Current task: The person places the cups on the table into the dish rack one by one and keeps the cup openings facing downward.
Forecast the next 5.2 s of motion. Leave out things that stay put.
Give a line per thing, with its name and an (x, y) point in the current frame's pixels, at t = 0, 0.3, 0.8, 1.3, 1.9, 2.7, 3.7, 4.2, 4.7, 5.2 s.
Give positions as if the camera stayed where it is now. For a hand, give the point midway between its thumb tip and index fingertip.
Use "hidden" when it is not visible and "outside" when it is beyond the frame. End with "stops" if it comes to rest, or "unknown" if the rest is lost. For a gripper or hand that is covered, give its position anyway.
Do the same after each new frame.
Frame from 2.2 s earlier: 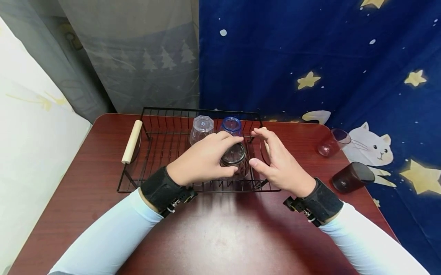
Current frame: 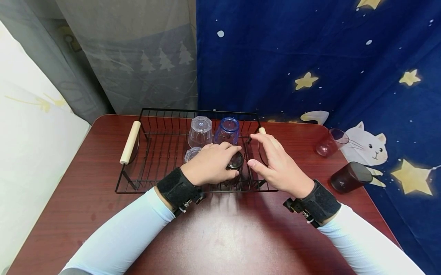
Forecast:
tall black tumbler: (350, 177) (350, 177) (350, 177) (350, 177) (350, 177) (341, 179) (312, 138) (246, 137) (226, 154) (218, 153)
left hand: (243, 160) (243, 157) (235, 149) (206, 140) (184, 133) (185, 135) (194, 138) (213, 147) (225, 157) (219, 155)
right hand: (253, 148) (252, 148) (246, 145) (247, 139) (288, 137) (343, 158) (317, 131) (258, 132) (240, 146) (240, 153)

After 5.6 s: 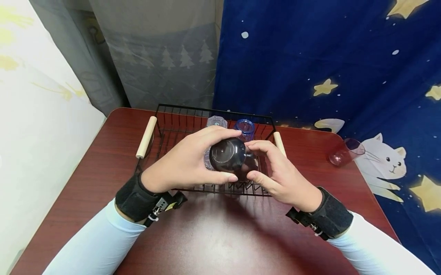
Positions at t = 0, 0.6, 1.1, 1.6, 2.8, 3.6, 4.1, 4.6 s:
tall black tumbler: (233, 157) (188, 127) (175, 124) (179, 125) stops
left hand: (241, 155) (196, 117) (183, 116) (187, 119) (200, 116) (210, 149) stops
right hand: (253, 160) (305, 131) (315, 138) (314, 143) (321, 145) (349, 137) (355, 138) (354, 141)

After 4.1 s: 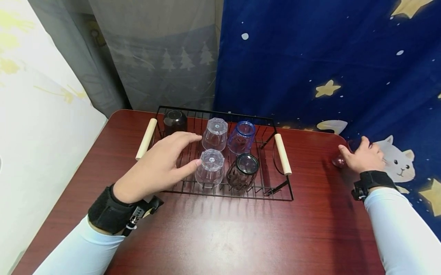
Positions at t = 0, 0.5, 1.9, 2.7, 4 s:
translucent pink tumbler: (346, 154) (345, 155) (305, 135) (231, 160) (169, 140)
left hand: (204, 150) (205, 151) (208, 149) (218, 159) (180, 135)
right hand: (358, 140) (357, 143) (311, 128) (243, 159) (254, 147)

